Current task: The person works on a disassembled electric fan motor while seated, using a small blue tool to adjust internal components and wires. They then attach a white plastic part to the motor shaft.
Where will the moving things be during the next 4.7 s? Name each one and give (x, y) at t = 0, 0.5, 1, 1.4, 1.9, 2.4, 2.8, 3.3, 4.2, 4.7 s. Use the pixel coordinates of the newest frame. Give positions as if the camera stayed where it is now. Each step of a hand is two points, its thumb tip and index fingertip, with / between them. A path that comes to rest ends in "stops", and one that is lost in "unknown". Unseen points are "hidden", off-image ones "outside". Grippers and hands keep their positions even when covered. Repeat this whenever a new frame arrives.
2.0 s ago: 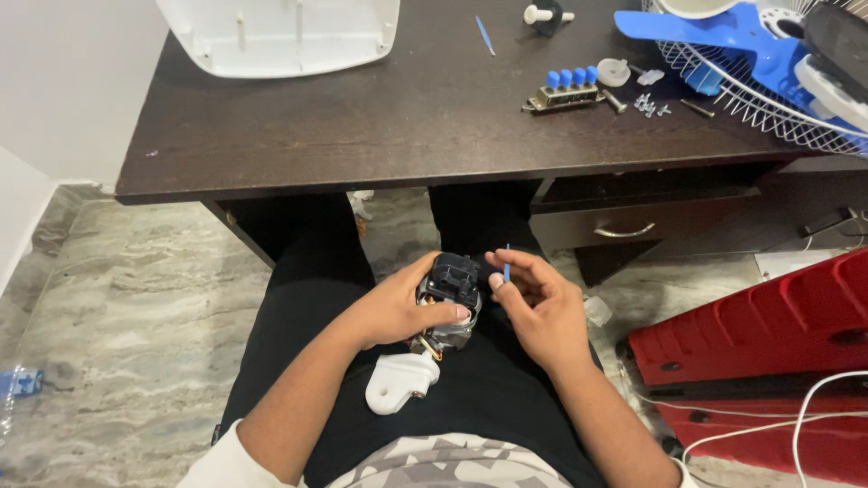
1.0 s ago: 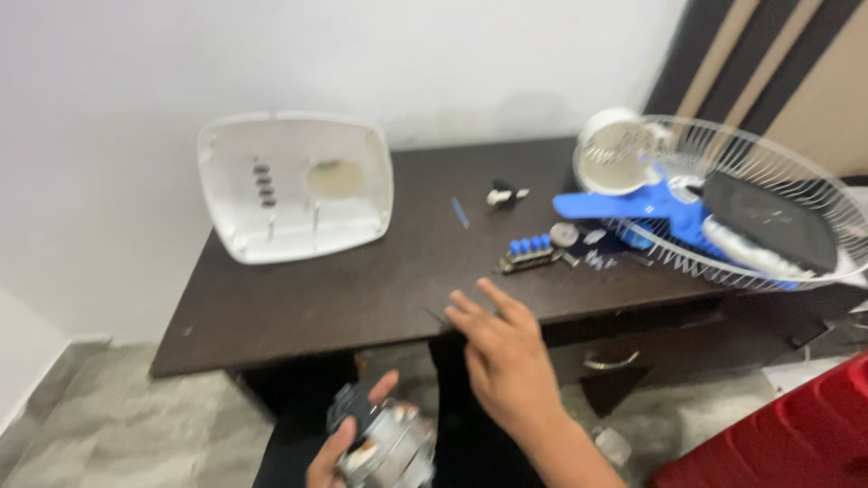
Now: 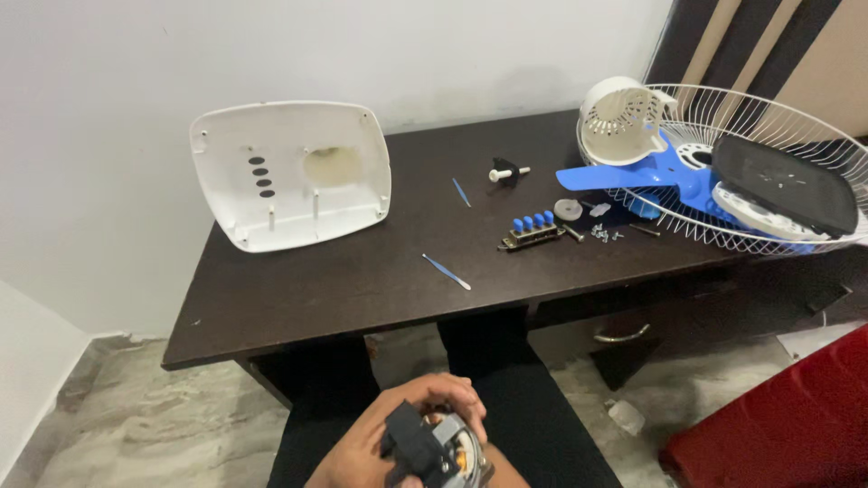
metal fan motor: (441, 451) (410, 411) (364, 418) (373, 416) (375, 418) (384, 421) (386, 420) (384, 420) (395, 426) (405, 455)
black gearbox cover with white knob: (506, 172) (506, 172) (506, 172) (506, 172) (506, 172) (506, 172) (506, 172) (506, 172) (475, 178) (463, 181)
left hand: (427, 459)/(468, 398) (391, 392)/(398, 391) (325, 387)/(350, 383) (334, 383)/(360, 381) (339, 385)/(366, 383) (347, 385)/(378, 385) (348, 386)/(381, 386) (344, 387)/(374, 382) (334, 385)/(395, 391) (354, 401)/(410, 404)
right hand: (438, 474)/(426, 421) (407, 480)/(430, 393) (410, 483)/(410, 396) (394, 467)/(409, 393) outside/(400, 395) outside/(428, 369) outside/(431, 361) outside/(428, 364) (460, 174)/(489, 118) (456, 186)/(466, 167)

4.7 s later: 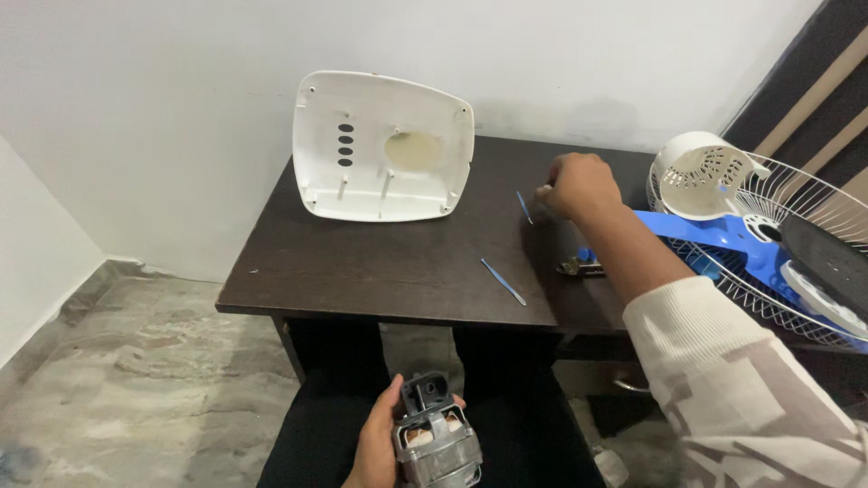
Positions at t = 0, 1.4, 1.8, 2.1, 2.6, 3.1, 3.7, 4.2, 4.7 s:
metal fan motor: (435, 441) (450, 459) stops
black gearbox cover with white knob: (545, 191) (483, 411) (490, 401) (482, 405) (476, 398) (467, 392) stops
left hand: (396, 376)/(449, 393) (422, 371)/(470, 406) (423, 371)/(471, 405) (425, 367)/(472, 405) (425, 367)/(468, 407) (437, 376)/(468, 393) (449, 398)/(468, 380) (457, 397)/(474, 389) (453, 395)/(470, 396)
right hand: (539, 195)/(552, 178) (508, 423)/(484, 379) (528, 406)/(503, 363) (515, 424)/(493, 384) (487, 415)/(483, 382) (481, 404)/(473, 377) (477, 411)/(474, 375) (510, 394)/(480, 382) (489, 395)/(472, 382)

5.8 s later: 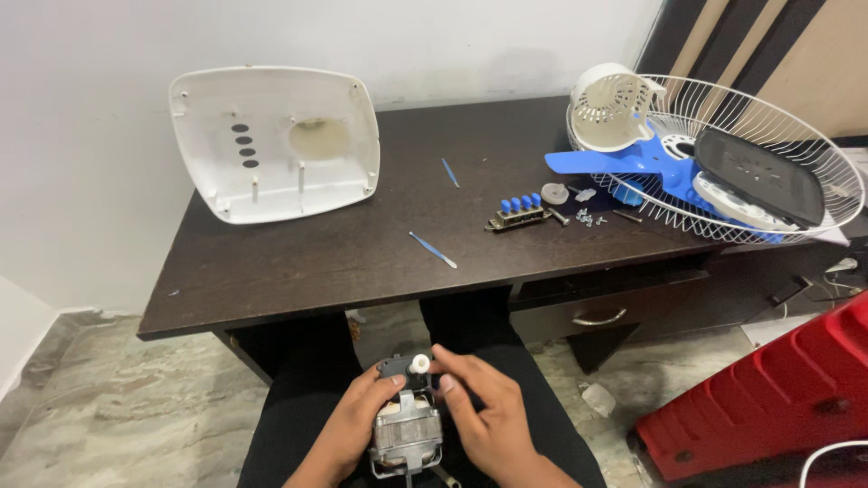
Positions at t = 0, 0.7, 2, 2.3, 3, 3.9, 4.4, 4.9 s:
metal fan motor: (407, 430) (405, 427) (399, 415) (403, 427) (399, 432) hidden hidden (392, 439)
black gearbox cover with white knob: (406, 369) (406, 368) (388, 387) (400, 371) (394, 371) (375, 380) (378, 379) (386, 380)
small metal screw: hidden hidden hidden hidden hidden hidden (583, 228) (522, 301)
left hand: (398, 377)/(415, 379) (392, 375)/(410, 365) (387, 389)/(399, 371) (385, 379)/(405, 365) (385, 379)/(405, 362) (396, 364)/(410, 351) (391, 364)/(407, 353) (377, 384)/(399, 364)
right hand: (445, 381)/(434, 352) (433, 389)/(423, 364) (468, 366)/(483, 324) (525, 334)/(502, 324) (525, 327)/(495, 322) (599, 264)/(601, 253) (586, 233)/(589, 221) (531, 295)/(540, 302)

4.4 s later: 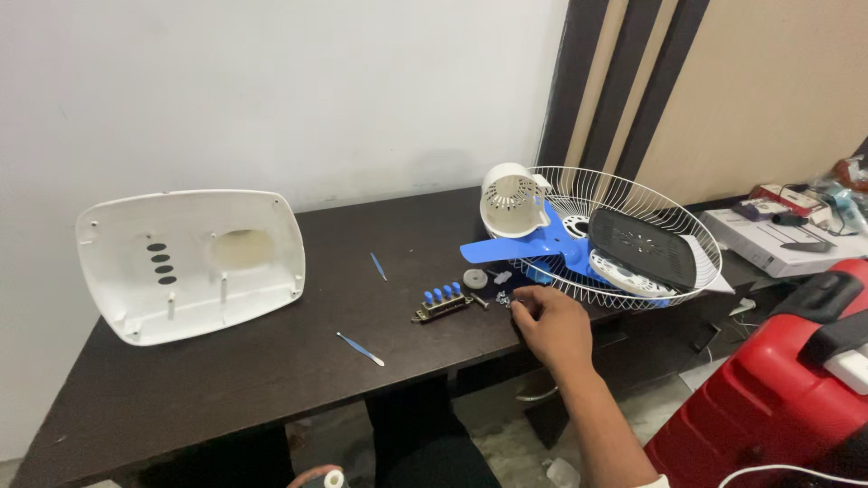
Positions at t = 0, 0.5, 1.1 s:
small metal screw: (513, 301) (463, 382) outside
left hand: (343, 459)/(361, 444) outside/(348, 464) outside/(343, 464)
right hand: (516, 306)/(518, 294) (470, 375)/(480, 380) outside/(359, 482)

